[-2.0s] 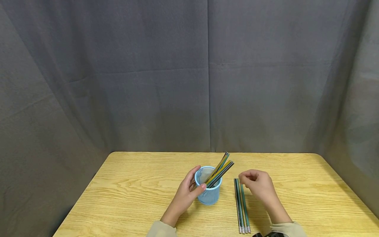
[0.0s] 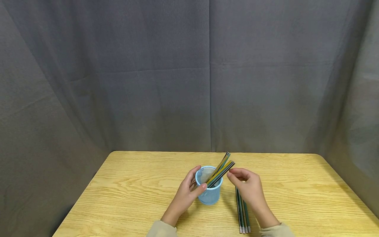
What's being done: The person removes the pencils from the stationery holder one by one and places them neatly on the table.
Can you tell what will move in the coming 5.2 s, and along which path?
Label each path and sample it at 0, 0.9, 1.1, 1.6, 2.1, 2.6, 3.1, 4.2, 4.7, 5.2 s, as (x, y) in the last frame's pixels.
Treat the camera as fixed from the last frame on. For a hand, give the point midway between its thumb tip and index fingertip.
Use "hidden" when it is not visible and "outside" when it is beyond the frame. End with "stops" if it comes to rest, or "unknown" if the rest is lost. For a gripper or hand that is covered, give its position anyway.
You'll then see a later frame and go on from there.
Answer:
black striped pencil: (220, 178) (220, 178) (220, 177) (220, 177) (221, 178) (223, 176) (226, 173) (233, 168) (238, 165) (243, 163)
right hand: (227, 170) (221, 173) (220, 173) (220, 174) (222, 172) (225, 169) (228, 167) (234, 163) (239, 160) (244, 158)

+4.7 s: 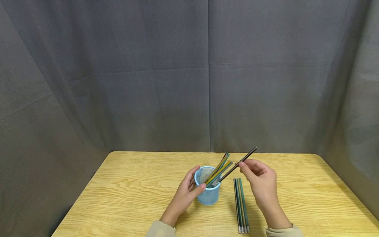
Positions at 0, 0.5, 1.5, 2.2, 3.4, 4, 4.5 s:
black striped pencil: (237, 165) (242, 163) (246, 171) (247, 177) (248, 190) (248, 195) (248, 199)
right hand: (238, 160) (243, 158) (244, 160) (244, 163) (244, 175) (244, 180) (244, 185)

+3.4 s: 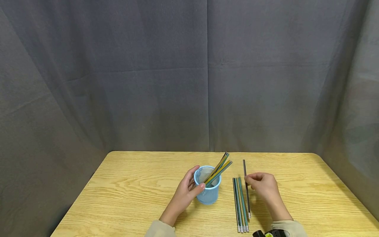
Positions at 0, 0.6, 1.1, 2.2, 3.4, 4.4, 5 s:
black striped pencil: (247, 189) (247, 194) (247, 198) (245, 203) stops
right hand: (243, 174) (244, 179) (243, 184) (243, 189) (241, 182) (234, 169) (228, 168)

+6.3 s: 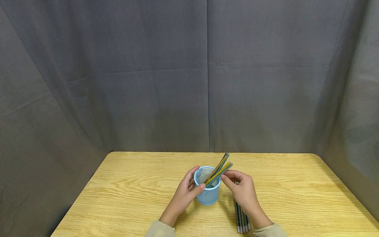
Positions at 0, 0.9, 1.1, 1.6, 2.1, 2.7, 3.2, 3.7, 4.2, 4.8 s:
teal striped pencil: (217, 176) (222, 175) (223, 174) (225, 172) (229, 170) (236, 166) (244, 163) (248, 167) (250, 175) (251, 183)
right hand: (220, 172) (226, 168) (228, 167) (230, 165) (234, 162) (240, 160) (247, 157) (251, 156) (250, 159) (248, 165)

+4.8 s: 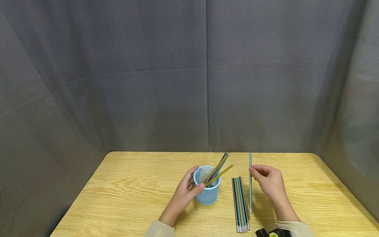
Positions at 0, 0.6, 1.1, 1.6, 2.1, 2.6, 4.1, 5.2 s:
teal striped pencil: (250, 182) (250, 190) (249, 195) (247, 198) (247, 201) (248, 202) (246, 208) (246, 208)
right hand: (248, 165) (246, 172) (244, 176) (242, 180) (242, 183) (242, 185) (240, 178) (233, 170)

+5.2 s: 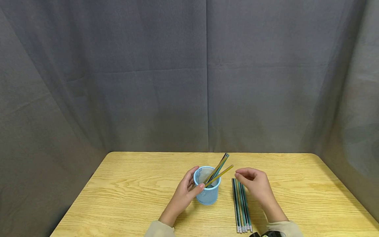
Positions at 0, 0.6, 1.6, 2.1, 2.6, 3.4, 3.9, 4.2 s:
yellow pencil: (217, 177) (217, 177) (217, 177) (218, 178) (221, 176) (228, 172) (233, 168) (239, 165)
right hand: (233, 170) (229, 169) (220, 174) (221, 174) (225, 169) (233, 164) (238, 161) (242, 159)

